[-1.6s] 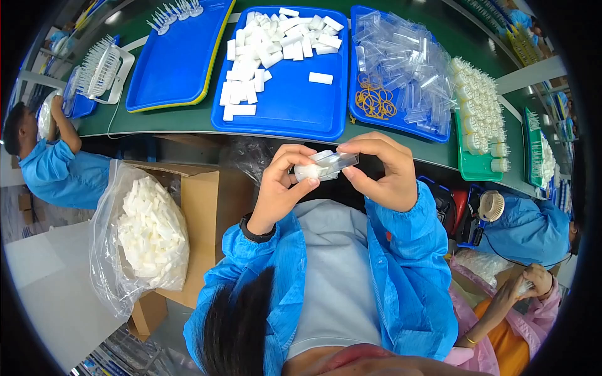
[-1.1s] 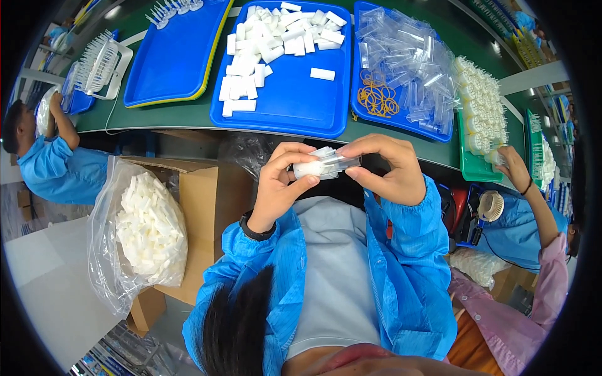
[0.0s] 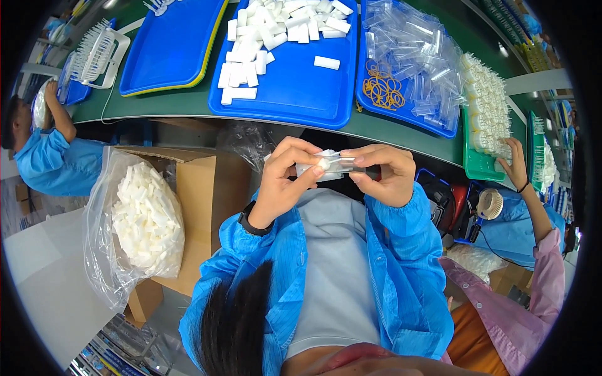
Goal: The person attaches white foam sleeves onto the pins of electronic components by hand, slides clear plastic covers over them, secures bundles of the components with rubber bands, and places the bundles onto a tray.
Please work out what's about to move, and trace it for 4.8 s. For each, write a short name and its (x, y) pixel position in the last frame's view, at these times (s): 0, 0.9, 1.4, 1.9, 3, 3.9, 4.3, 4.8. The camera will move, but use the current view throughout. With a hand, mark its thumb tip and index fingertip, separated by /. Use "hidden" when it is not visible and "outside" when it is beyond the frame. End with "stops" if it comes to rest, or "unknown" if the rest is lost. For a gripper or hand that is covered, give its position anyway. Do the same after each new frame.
clear plastic cover: (339, 164) (345, 154) (319, 160) (320, 161) hidden hidden hidden hidden
clear plastic cover: hidden hidden hidden hidden hidden (341, 147) (335, 156) (343, 160)
left hand: (318, 168)/(318, 161) (298, 158)/(308, 141) (282, 159)/(303, 151) (291, 157)/(314, 146) (310, 176)/(317, 150) (309, 166)/(310, 139) (316, 170)/(315, 149) (320, 174)/(318, 152)
right hand: (352, 176)/(354, 161) (359, 164)/(356, 144) (344, 168)/(338, 151) (336, 171)/(334, 152) (376, 62)/(379, 51) (345, 157)/(353, 129) (336, 167)/(343, 140) (350, 168)/(353, 145)

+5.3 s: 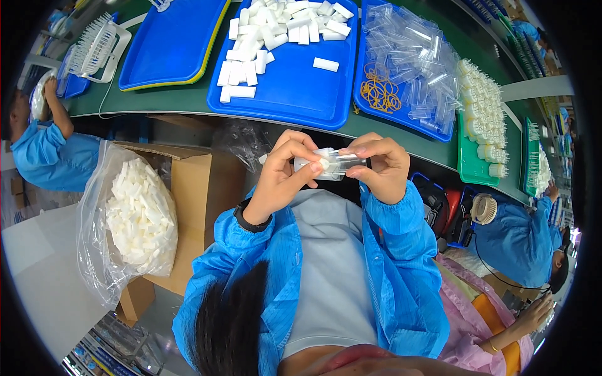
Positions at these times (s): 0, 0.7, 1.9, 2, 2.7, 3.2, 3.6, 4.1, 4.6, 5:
clear plastic cover: (340, 164) (337, 163) (312, 164) hidden hidden hidden hidden hidden hidden hidden
clear plastic cover: hidden hidden hidden hidden hidden (383, 69) (345, 139) (331, 156) (325, 162) (335, 158)
left hand: (320, 167)/(317, 161) (318, 169)/(317, 155) (277, 150)/(303, 151) (278, 152)/(300, 154) (304, 175)/(313, 152) (307, 177)/(312, 148) (309, 169)/(311, 142) (317, 170)/(317, 147) (317, 172)/(311, 153) (317, 173)/(313, 154)
right hand: (346, 174)/(356, 153) (350, 173)/(349, 153) (331, 177)/(325, 158) (338, 173)/(328, 158) (376, 67)/(384, 65) (387, 76)/(388, 67) (368, 143)/(357, 134) (339, 164)/(343, 121) (348, 166)/(344, 149) (350, 167)/(346, 145)

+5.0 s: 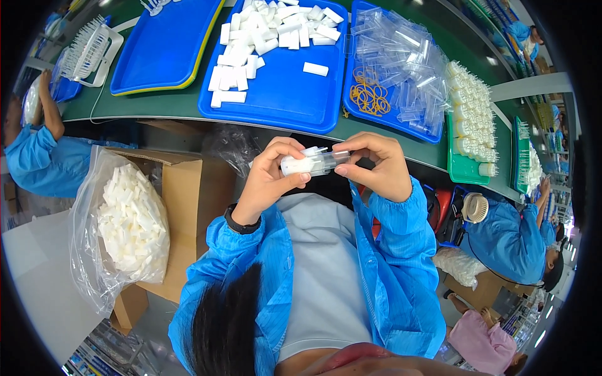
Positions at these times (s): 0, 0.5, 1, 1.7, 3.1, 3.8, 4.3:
pin component bundle with white foam sleeves: (302, 164) (304, 163) (300, 161) (308, 178) (305, 165) (308, 161) (310, 161)
clear plastic cover: (325, 162) (329, 158) (324, 159) (310, 169) hidden hidden hidden
clear plastic cover: hidden hidden hidden hidden hidden (340, 137) (333, 150)
left hand: (308, 177)/(303, 158) (307, 168)/(306, 158) (306, 166)/(305, 156) (278, 166)/(303, 156) (288, 168)/(295, 154) (307, 166)/(312, 140) (310, 172)/(310, 145)
right hand: (341, 170)/(336, 148) (341, 164)/(339, 147) (338, 166)/(337, 149) (326, 175)/(319, 160) (409, 92)/(429, 74) (347, 141)/(350, 118) (338, 154)/(341, 130)

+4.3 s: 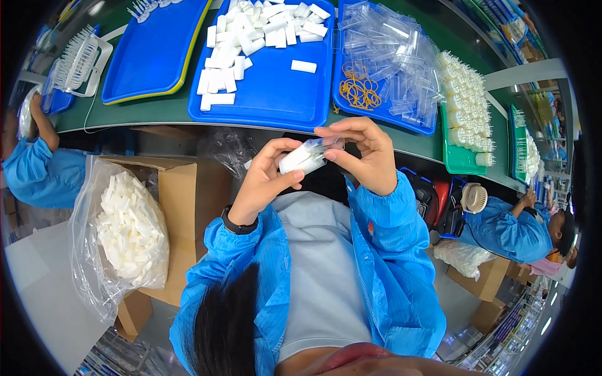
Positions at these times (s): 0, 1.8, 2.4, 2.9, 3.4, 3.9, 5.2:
pin component bundle with white foam sleeves: (302, 159) (298, 170) (289, 177) (308, 173) (239, 145) (259, 148) (294, 157)
clear plastic cover: (324, 147) (315, 168) (302, 168) (309, 167) hidden hidden hidden
orange rubber band: hidden hidden hidden hidden hidden (352, 89) (390, 89)
left hand: (302, 170)/(301, 143) (301, 169)/(301, 159) (264, 169)/(281, 156) (282, 165)/(297, 159) (257, 155)/(259, 121) (287, 161)/(278, 142) (318, 166)/(313, 149)
right hand: (329, 151)/(331, 127) (329, 176)/(330, 163) (326, 175)/(320, 161) (329, 175)/(316, 160) (359, 97)/(357, 89) (349, 96)/(358, 95) (384, 90)/(380, 75)

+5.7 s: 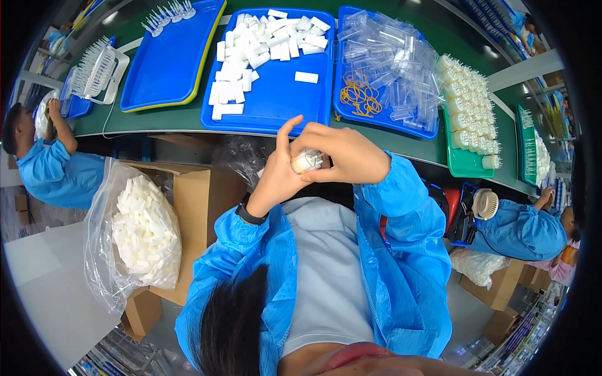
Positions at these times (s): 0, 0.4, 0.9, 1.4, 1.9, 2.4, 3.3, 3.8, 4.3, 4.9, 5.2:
pin component bundle with white foam sleeves: (307, 161) (276, 172) (304, 187) (308, 182) (305, 177) (325, 174) (462, 169) stops
orange rubber band: (309, 155) (308, 186) (307, 185) (302, 182) (304, 174) (323, 180) hidden hidden hidden hidden hidden
white pin component with round base: (188, 10) (188, 10) (188, 10) (188, 10) (188, 10) (188, 10) (188, 10) (188, 10) (188, 10) (193, 20) (197, 24)
left hand: (324, 173)/(301, 119) (275, 164)/(291, 156) (318, 199)/(310, 138) (318, 191)/(303, 138) (286, 155)/(316, 168) (313, 175)/(328, 172) (325, 203)/(335, 179) (254, 97)/(257, 75) (204, 32)/(189, 31) (203, 25)/(193, 25) (209, 32)/(198, 27)
right hand: (313, 175)/(302, 149) (323, 215)/(336, 213) (332, 194)/(316, 166) (307, 192)/(309, 173) (307, 195)/(313, 158) (322, 199)/(334, 164) (455, 171)/(469, 166) (455, 165)/(479, 162) (470, 195)/(489, 196) (467, 187)/(484, 183) (462, 191)/(479, 185)

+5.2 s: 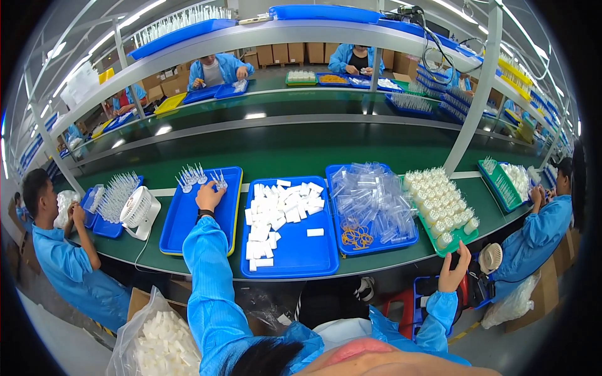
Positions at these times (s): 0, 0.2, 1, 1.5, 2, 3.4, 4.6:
white pin component with round base: (220, 182) (223, 185) (246, 215) (272, 262) (270, 273) (299, 281) (287, 301)
white foam sleeve: (315, 232) (315, 232) (315, 232) (315, 232) (313, 237) (317, 277) (303, 298)
left hand: (225, 189)/(216, 183) (227, 191)/(216, 186) (230, 219)/(233, 205) (247, 266)/(257, 255) (260, 276)/(263, 266) (294, 286)/(294, 277) (292, 305)/(290, 293)
right hand: (451, 255)/(462, 242) (448, 257)/(458, 244) (440, 249)/(443, 241) (349, 238)/(344, 227) (318, 241)/(317, 234) (334, 274)/(323, 274) (276, 264)/(273, 259)

